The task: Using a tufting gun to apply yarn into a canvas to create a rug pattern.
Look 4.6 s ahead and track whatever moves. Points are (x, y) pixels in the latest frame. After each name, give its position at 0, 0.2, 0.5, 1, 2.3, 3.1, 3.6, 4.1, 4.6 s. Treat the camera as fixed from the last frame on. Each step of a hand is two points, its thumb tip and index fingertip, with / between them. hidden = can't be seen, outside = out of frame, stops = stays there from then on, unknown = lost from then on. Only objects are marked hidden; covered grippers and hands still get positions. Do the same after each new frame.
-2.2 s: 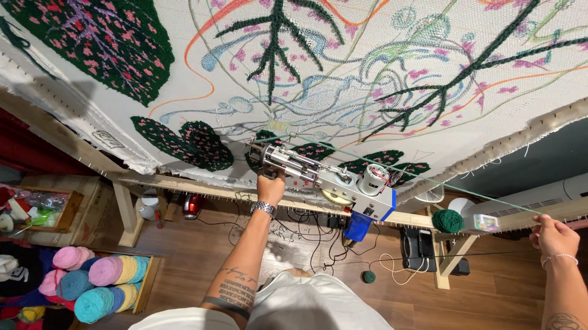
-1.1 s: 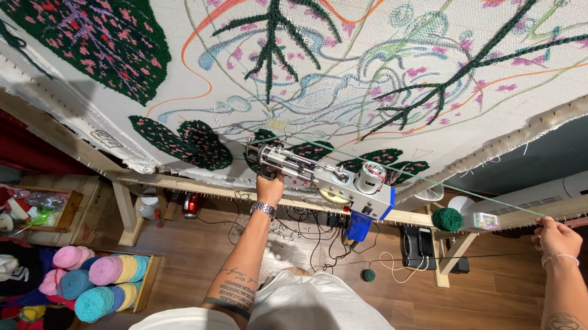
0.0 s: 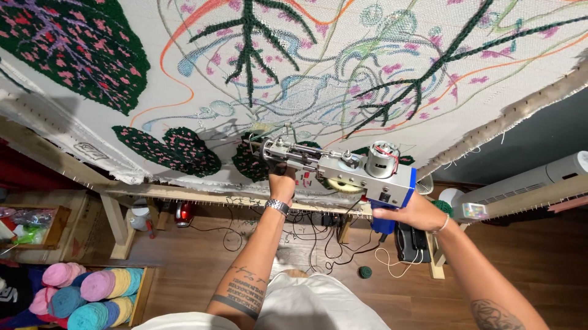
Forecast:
silver and blue tufting gun: (354, 171) (358, 169) (364, 169) (393, 167) (405, 174) (303, 150) (241, 133) (291, 147) (292, 152)
dark green yarn strand: (335, 200) (336, 203) (335, 203) (347, 200) (356, 205) (395, 252) (383, 237) (406, 212) (448, 167)
left hand: (292, 159)/(293, 159) (298, 156)/(297, 157) (304, 158)/(297, 161) (331, 165)/(321, 148) (343, 158)/(331, 150) (268, 144)/(267, 147) (218, 130)/(214, 135) (261, 137)/(260, 147) (263, 142)/(265, 152)
right hand: (377, 215)/(371, 192) (374, 209)/(368, 198) (385, 209)/(379, 195) (414, 209)/(411, 192) (418, 218)/(418, 206) (468, 251)/(468, 238) (525, 255)/(503, 259) unknown

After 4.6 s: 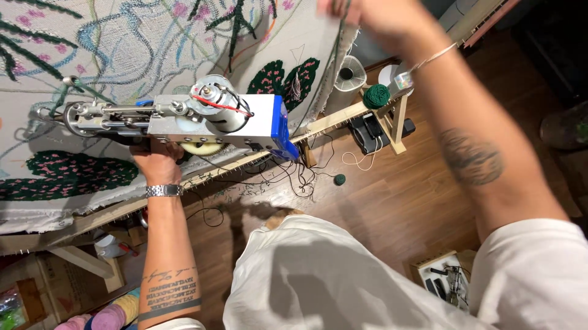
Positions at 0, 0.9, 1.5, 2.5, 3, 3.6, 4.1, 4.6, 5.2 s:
silver and blue tufting gun: (191, 121) (183, 118) (208, 111) (317, 74) (356, 64) (399, 45) (396, 39) (390, 39) (366, 36)
dark green yarn strand: (333, 60) (196, 76) (109, 86) (245, 164) (266, 158) (291, 137) (290, 139) (287, 139) (283, 136)
left hand: (154, 126)/(161, 135) (144, 130)/(150, 142) (167, 124)/(170, 131) (247, 84)/(254, 89) (282, 65)/(289, 67) (320, 43)/(319, 48) (321, 40)/(316, 44) (318, 40)/(315, 45) (305, 23)/(300, 34)

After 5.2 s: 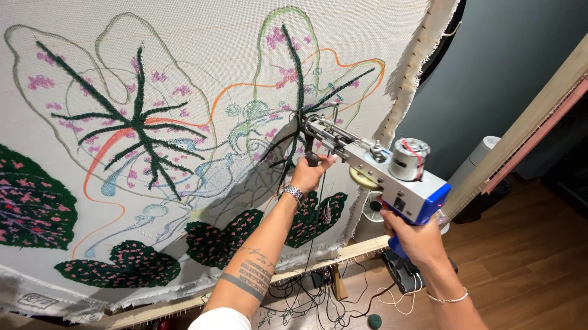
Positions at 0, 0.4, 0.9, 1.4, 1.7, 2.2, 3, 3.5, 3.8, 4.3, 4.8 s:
silver and blue tufting gun: (379, 171) (352, 174) (378, 179) (389, 182) (385, 180) (371, 175) (354, 172) (340, 171) (331, 174) stops
dark green yarn strand: (312, 238) (305, 227) (309, 228) (321, 231) (318, 232) (308, 234) (301, 228) (300, 226) (300, 231) (291, 241) (303, 243)
left hand: (334, 157)/(331, 163) (321, 160)/(319, 159) (333, 170)/(330, 166) (337, 173)/(334, 173) (332, 171)/(333, 171) (327, 164)/(323, 163) (302, 156)/(287, 164) (294, 149)/(283, 159) (289, 150)/(280, 154) stops
right hand: (383, 213)/(384, 205) (363, 223)/(369, 202) (390, 225)/(393, 213) (399, 227)/(397, 218) (395, 224)/(395, 216) (381, 220)/(382, 210) (351, 212)/(350, 213) (360, 216)/(363, 200) (348, 217)/(354, 188) (348, 222)/(357, 190) (348, 225)/(352, 197)

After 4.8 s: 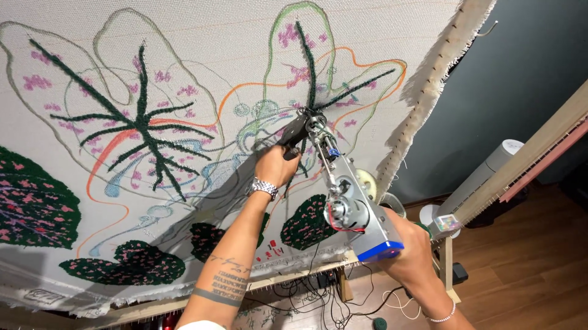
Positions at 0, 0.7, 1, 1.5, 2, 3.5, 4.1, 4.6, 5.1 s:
silver and blue tufting gun: (347, 188) (340, 188) (338, 190) (331, 191) (329, 191) (316, 192) (346, 200) (416, 195) (455, 197)
dark green yarn strand: (314, 257) (312, 250) (307, 255) (306, 254) (301, 249) hidden (315, 253) (330, 239) (367, 225)
left hand: (300, 154)/(289, 156) (292, 152)/(284, 150) (291, 153)/(282, 153) (283, 151)/(276, 150) (279, 148)/(274, 152) (271, 154)/(267, 160) (301, 174)/(303, 169) (346, 199)/(357, 188) (302, 133)/(284, 128)
right hand: (365, 242)/(371, 211) (362, 238)/(369, 207) (364, 237)/(368, 204) (359, 233)/(365, 204) (358, 230)/(361, 195) (358, 218)/(352, 192) (381, 235)/(381, 204) (433, 242)/(436, 229) (469, 251)/(462, 236)

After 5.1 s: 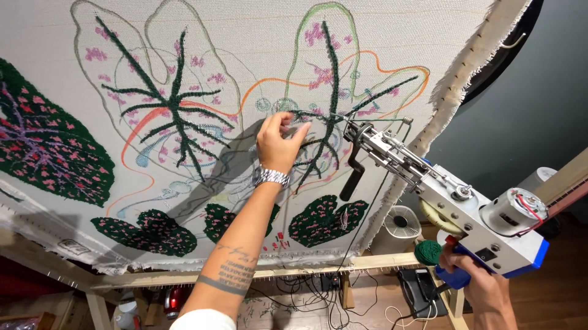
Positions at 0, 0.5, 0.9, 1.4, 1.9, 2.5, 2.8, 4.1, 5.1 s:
silver and blue tufting gun: (450, 202) (447, 207) (441, 206) (439, 206) (439, 209) (437, 211) (438, 210) (444, 213) (441, 216)
left hand: (308, 123)/(293, 118) (286, 119)/(284, 119) (299, 120)/(300, 108) (302, 128)/(295, 120) (291, 115)/(288, 112) (292, 115)/(297, 109) (299, 133)/(291, 132) (312, 140)/(306, 137) (310, 127)/(307, 124)
right hand: (457, 255)/(452, 241) (455, 263)/(453, 249) (454, 264)/(451, 252) (452, 263)/(450, 255) (452, 267)/(450, 253) (449, 269)/(448, 252) (451, 269)/(451, 252) (456, 274)/(456, 258) (453, 275)/(455, 256)

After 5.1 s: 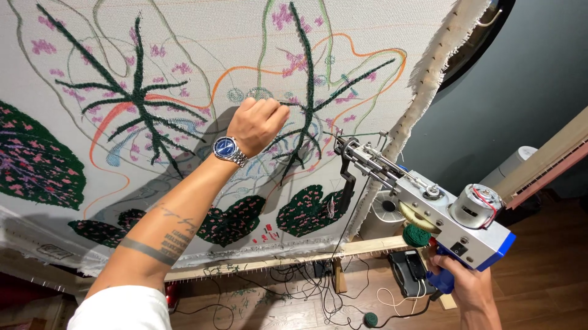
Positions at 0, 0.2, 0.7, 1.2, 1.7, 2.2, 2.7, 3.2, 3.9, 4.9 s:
silver and blue tufting gun: (424, 199) (423, 199) (424, 198) (427, 199) (429, 202) (433, 204) (433, 209) (429, 211) (428, 211) (433, 210)
left hand: (288, 114)/(284, 111) (288, 139)/(282, 128) (300, 168)/(288, 164) (321, 147)/(328, 144) (322, 149)/(325, 149) (321, 157)/(318, 151) (317, 168)/(329, 154) (317, 167)/(317, 161) (313, 172)/(317, 166) (325, 167)/(327, 159)
right hand: (437, 257)/(439, 238) (436, 257)/(438, 237) (439, 258)/(440, 243) (446, 257)/(441, 238) (444, 255)/(436, 235) (448, 253)/(438, 231) (451, 259)/(438, 236) (448, 260)/(437, 237) (449, 263)/(437, 238) (455, 260)/(436, 234)

